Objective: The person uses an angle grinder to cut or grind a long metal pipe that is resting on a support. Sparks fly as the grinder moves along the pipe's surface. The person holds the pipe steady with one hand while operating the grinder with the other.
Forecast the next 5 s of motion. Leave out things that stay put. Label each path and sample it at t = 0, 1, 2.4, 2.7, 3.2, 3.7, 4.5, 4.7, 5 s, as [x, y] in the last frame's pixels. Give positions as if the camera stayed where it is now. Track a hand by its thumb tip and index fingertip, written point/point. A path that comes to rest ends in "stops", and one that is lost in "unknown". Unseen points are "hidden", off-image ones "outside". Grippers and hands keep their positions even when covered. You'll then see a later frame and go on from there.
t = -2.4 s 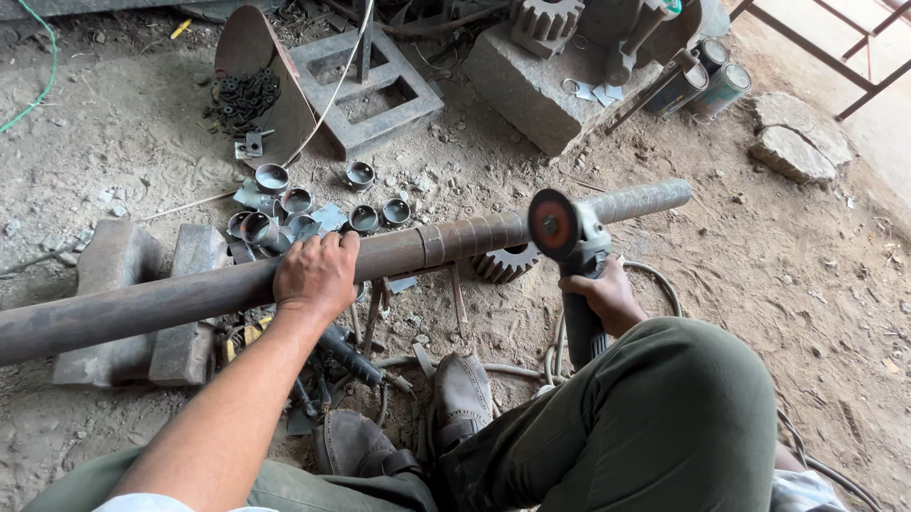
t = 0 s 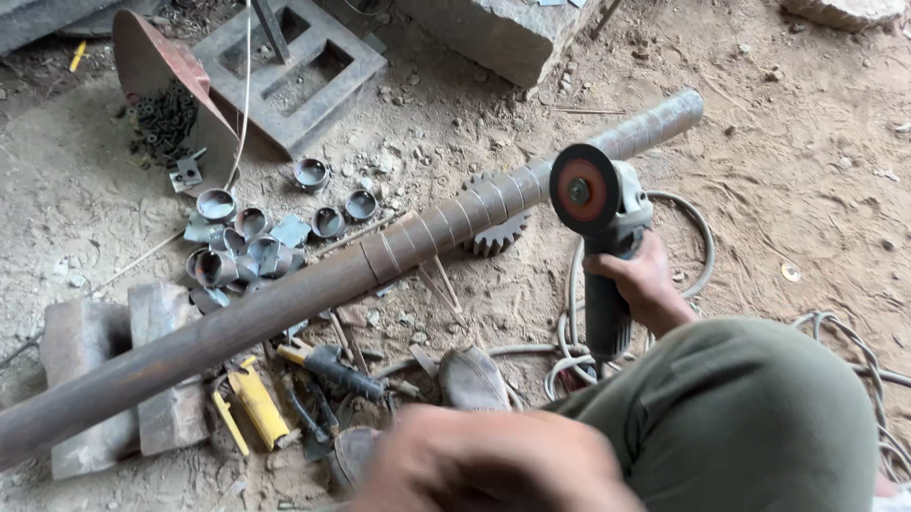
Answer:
angle grinder: [609, 242] [614, 239] [558, 269] [552, 267] [552, 264] [557, 263] [554, 263] [560, 261] [565, 260]
long metal pipe: [356, 270] [354, 271] [329, 287] [331, 285] [330, 284] [330, 286] [326, 288] stops
left hand: outside [266, 338]/[257, 288] [274, 350]/[257, 308] [276, 347]/[255, 308] [278, 345]/[252, 306] [278, 342]/[254, 304] [285, 341]/[248, 306] [286, 344]/[253, 305] [272, 355]/[255, 314]
right hand: [583, 257]/[590, 236] [593, 260]/[597, 239] [515, 290]/[533, 261] [508, 288]/[530, 259] [507, 288]/[527, 257] [515, 290]/[538, 258] [516, 290]/[535, 256] [521, 288]/[543, 252] [527, 288]/[547, 256]

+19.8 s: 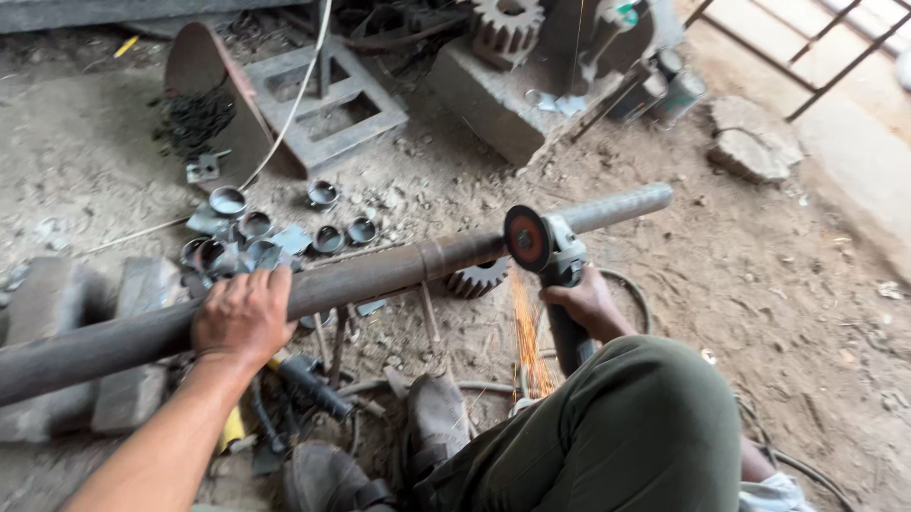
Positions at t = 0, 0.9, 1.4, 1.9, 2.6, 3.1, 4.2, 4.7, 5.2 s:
angle grinder: [561, 273] [570, 266] [726, 186] [711, 236] [698, 226] [715, 222] [696, 219] [701, 222] [705, 227]
long metal pipe: [362, 277] [355, 280] [334, 293] stops
left hand: [301, 313]/[285, 259] [310, 330]/[294, 263] outside outside [452, 390]/[439, 342] [448, 314]/[432, 287] unknown
right hand: [527, 286]/[540, 272] [535, 264]/[540, 255] [689, 172]/[698, 169] [675, 216]/[686, 215] [671, 208]/[682, 212] [685, 203]/[697, 211] [673, 200]/[692, 203] stops

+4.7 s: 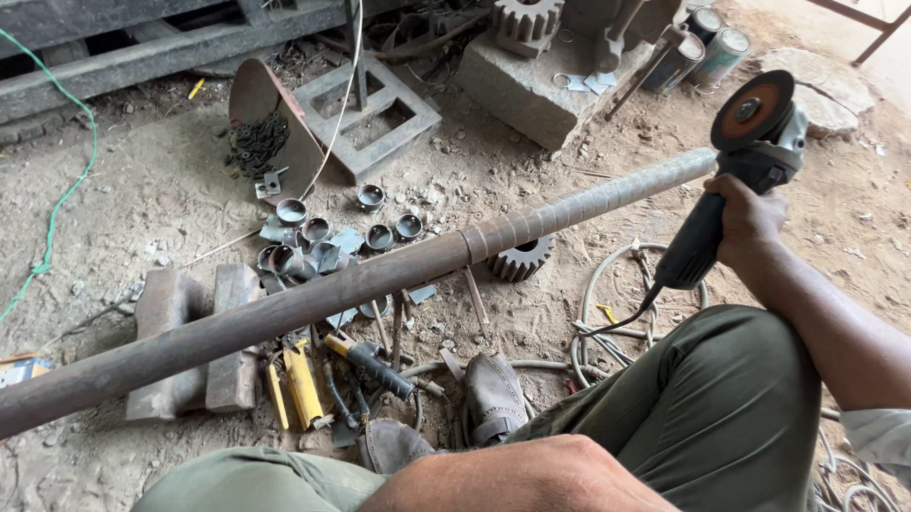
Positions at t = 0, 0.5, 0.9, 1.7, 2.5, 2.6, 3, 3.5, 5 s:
angle grinder: [733, 178] [735, 181] [727, 168] [598, 248] stops
long metal pipe: [387, 273] [387, 273] [387, 273] [409, 262] stops
right hand: [704, 165]/[724, 164] [704, 162]/[719, 163] [693, 154]/[706, 154] [567, 255]/[575, 245] [559, 270]/[571, 257] [559, 271]/[571, 257] [560, 271]/[569, 259] [560, 272]/[569, 260] [567, 269]/[580, 256]

